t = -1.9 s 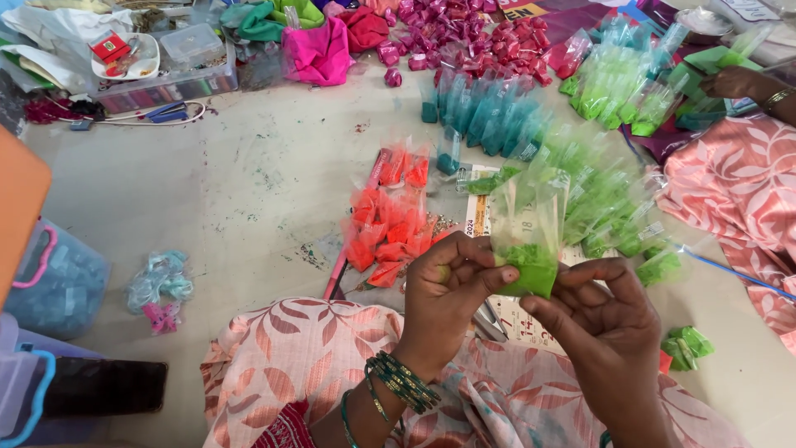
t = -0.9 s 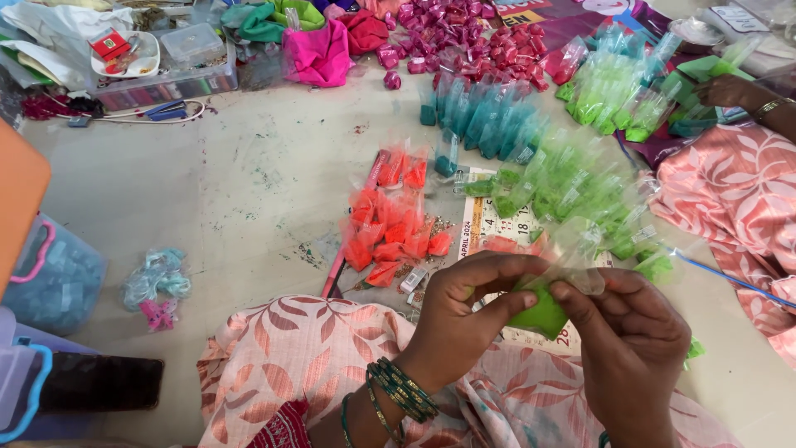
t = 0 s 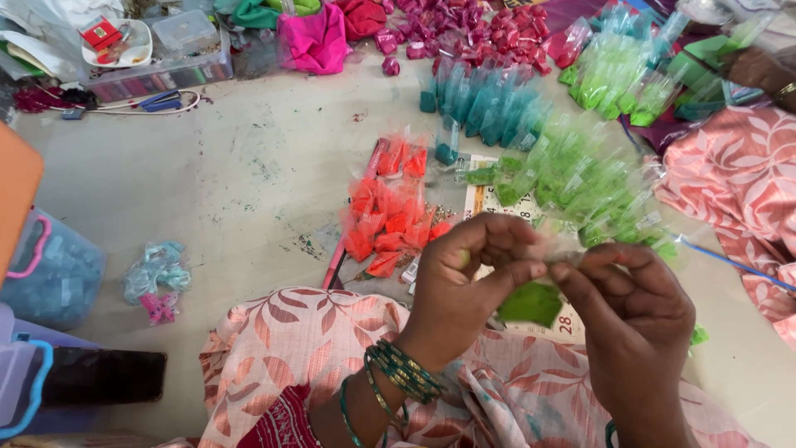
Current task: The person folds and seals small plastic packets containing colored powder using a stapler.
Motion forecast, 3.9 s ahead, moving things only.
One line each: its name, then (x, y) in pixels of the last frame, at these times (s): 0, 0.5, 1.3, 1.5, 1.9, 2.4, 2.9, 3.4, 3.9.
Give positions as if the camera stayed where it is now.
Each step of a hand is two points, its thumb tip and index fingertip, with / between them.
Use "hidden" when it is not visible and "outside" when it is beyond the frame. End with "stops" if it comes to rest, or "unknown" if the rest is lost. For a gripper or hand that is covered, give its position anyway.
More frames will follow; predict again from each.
small clear packet of green powder: (531, 300) (505, 271) (497, 283) (497, 289) (495, 286) (493, 295) (492, 295) (493, 295) (486, 257)
left hand: (536, 270)/(532, 238) (508, 246)/(511, 238) (503, 251)/(504, 254) (508, 258)/(507, 253) (505, 253)/(506, 252) (509, 263)/(512, 254) (501, 252)/(505, 247) (490, 242)/(496, 230) (495, 231)/(499, 223)
right hand: (570, 279)/(587, 265) (538, 251)/(548, 223) (554, 255)/(550, 219) (552, 262)/(546, 225) (547, 262)/(541, 245) (544, 248)/(544, 220) (521, 278)/(518, 271) (520, 263)/(510, 255) (517, 238)/(519, 234)

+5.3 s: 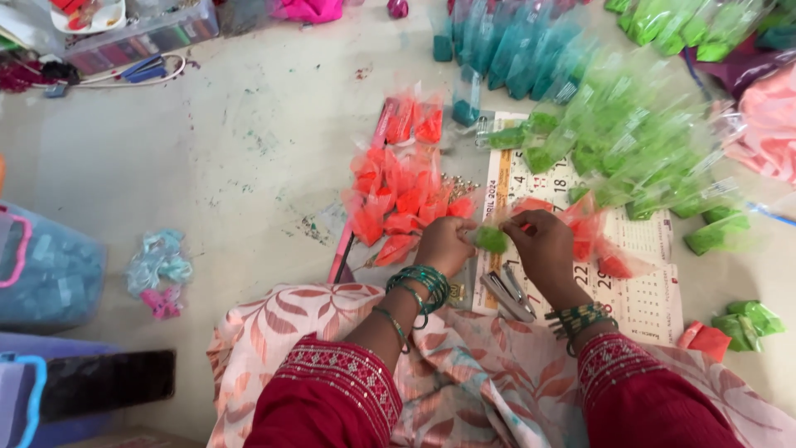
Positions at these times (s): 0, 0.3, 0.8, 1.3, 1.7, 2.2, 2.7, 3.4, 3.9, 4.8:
small clear packet of green powder: (491, 239) (495, 223) (557, 243) (588, 262) (569, 272) (557, 286) (552, 275) (564, 284) (560, 309) (563, 316)
left hand: (473, 251)/(474, 227) (488, 243)/(473, 216) (535, 259)/(532, 230) (575, 283)/(559, 257) (574, 277)/(552, 265) (551, 252)/(549, 245) (536, 243)/(531, 232) (556, 259)/(552, 239) (559, 263)/(565, 237) (560, 281)/(564, 264)
right hand: (505, 226)/(514, 226) (517, 215)/(520, 214) (604, 223)/(602, 223) (647, 210)/(647, 192) (633, 216)/(642, 198) (618, 212)/(610, 203) (582, 266)/(591, 247) (606, 268)/(613, 251) (605, 267)/(613, 252) (622, 269)/(620, 216)

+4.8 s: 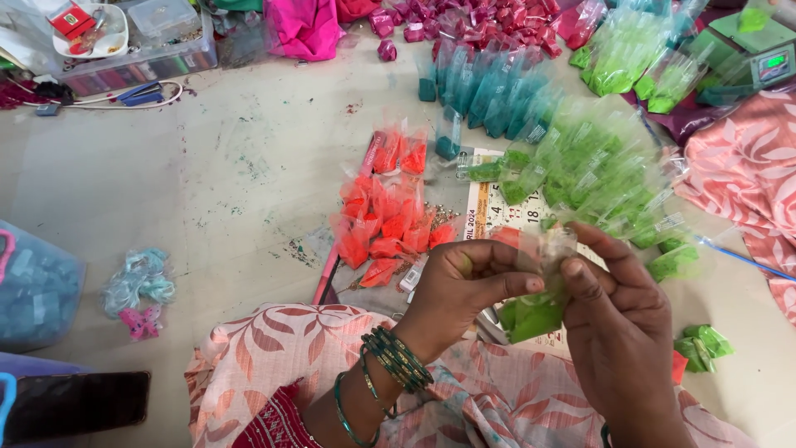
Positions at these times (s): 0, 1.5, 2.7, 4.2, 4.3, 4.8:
small clear packet of green powder: (532, 315) (536, 313) (533, 309) (527, 306) (525, 312) (520, 337)
left hand: (529, 284)/(532, 270) (535, 276)/(541, 267) (542, 291)/(544, 270) (526, 267)/(529, 256) (523, 265)/(529, 255) (523, 262)/(533, 247)
right hand: (580, 272)/(577, 228) (588, 254)/(587, 243) (584, 267)/(583, 255) (553, 275)/(551, 257) (557, 274)/(551, 262) (564, 281)/(562, 252)

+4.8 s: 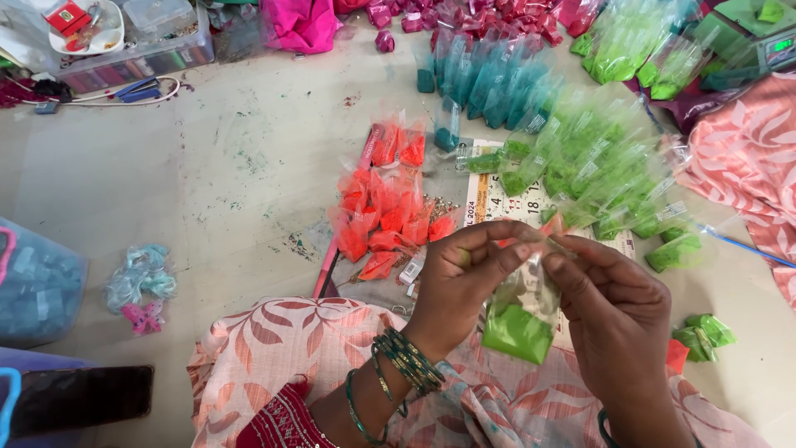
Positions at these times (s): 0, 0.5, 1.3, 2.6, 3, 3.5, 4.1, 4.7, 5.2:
small clear packet of green powder: (519, 327) (527, 325) (517, 321) (515, 308) (526, 305) (526, 298) (515, 297) (525, 285) (511, 280)
left hand: (521, 252)/(532, 236) (503, 250)/(522, 248) (516, 250)/(530, 235) (506, 251)/(522, 244) (513, 264)/(528, 234) (519, 258)/(528, 244) (510, 260)/(525, 252) (517, 258)/(528, 256) (506, 262)/(513, 258)
right hand: (564, 270)/(562, 241) (583, 270)/(562, 259) (560, 265)/(556, 243) (559, 276)/(547, 258) (561, 271)/(557, 250) (560, 268)/(561, 242) (558, 288)/(536, 265) (559, 265)/(559, 250) (532, 267)/(530, 254)

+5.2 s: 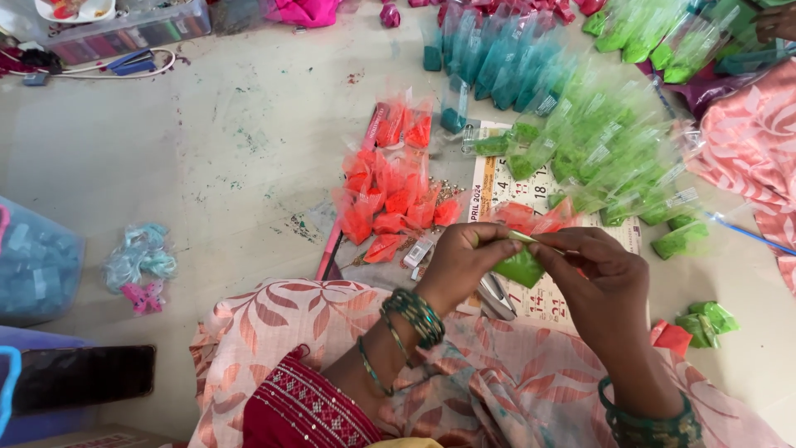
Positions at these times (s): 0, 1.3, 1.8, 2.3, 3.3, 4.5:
small clear packet of green powder: (520, 265) (502, 241) (511, 253) (517, 257) (533, 244) (510, 228)
left hand: (514, 247)/(521, 243) (460, 231)/(470, 224) (501, 230)/(507, 234) (499, 228)/(510, 232) (511, 227)/(528, 217) (521, 230)/(519, 209)
right hand: (543, 252)/(540, 239) (515, 236)/(520, 233) (526, 233)/(523, 228) (545, 242)/(537, 227) (573, 250)/(558, 227) (549, 247)/(538, 233)

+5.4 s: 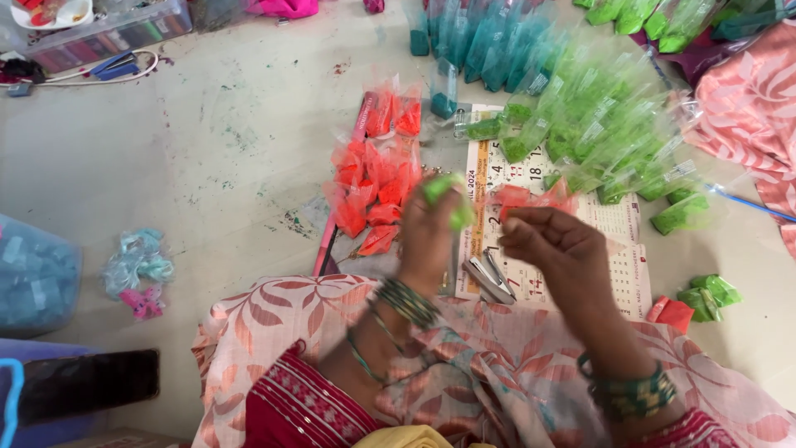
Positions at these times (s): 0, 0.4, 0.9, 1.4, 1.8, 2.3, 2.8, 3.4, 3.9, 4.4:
small clear packet of green powder: (448, 199) (415, 187) (455, 206) (478, 221) (483, 222) (491, 224) (482, 222) (444, 209) (491, 226) (753, 338)
small metal stapler: (490, 277) (483, 270) (497, 251) (504, 257) (509, 262) (533, 260) (512, 260) (509, 271) (519, 281) (519, 281)
left hand: (455, 189)/(461, 184) (418, 174)/(426, 167) (461, 200)/(469, 194) (489, 225)/(499, 213) (492, 230)/(500, 222) (507, 255)/(510, 231) (490, 223)/(495, 227) (423, 191)/(456, 192) (469, 213)/(488, 212) (458, 214)/(471, 215)
right hand: (517, 229)/(509, 220) (481, 282)/(501, 251) (520, 278)/(497, 239) (497, 276)/(497, 244) (498, 276)/(500, 247) (516, 270)/(521, 243) (499, 268)/(515, 242) (502, 278)/(517, 262) (504, 223)/(500, 211) (763, 337)/(785, 352)

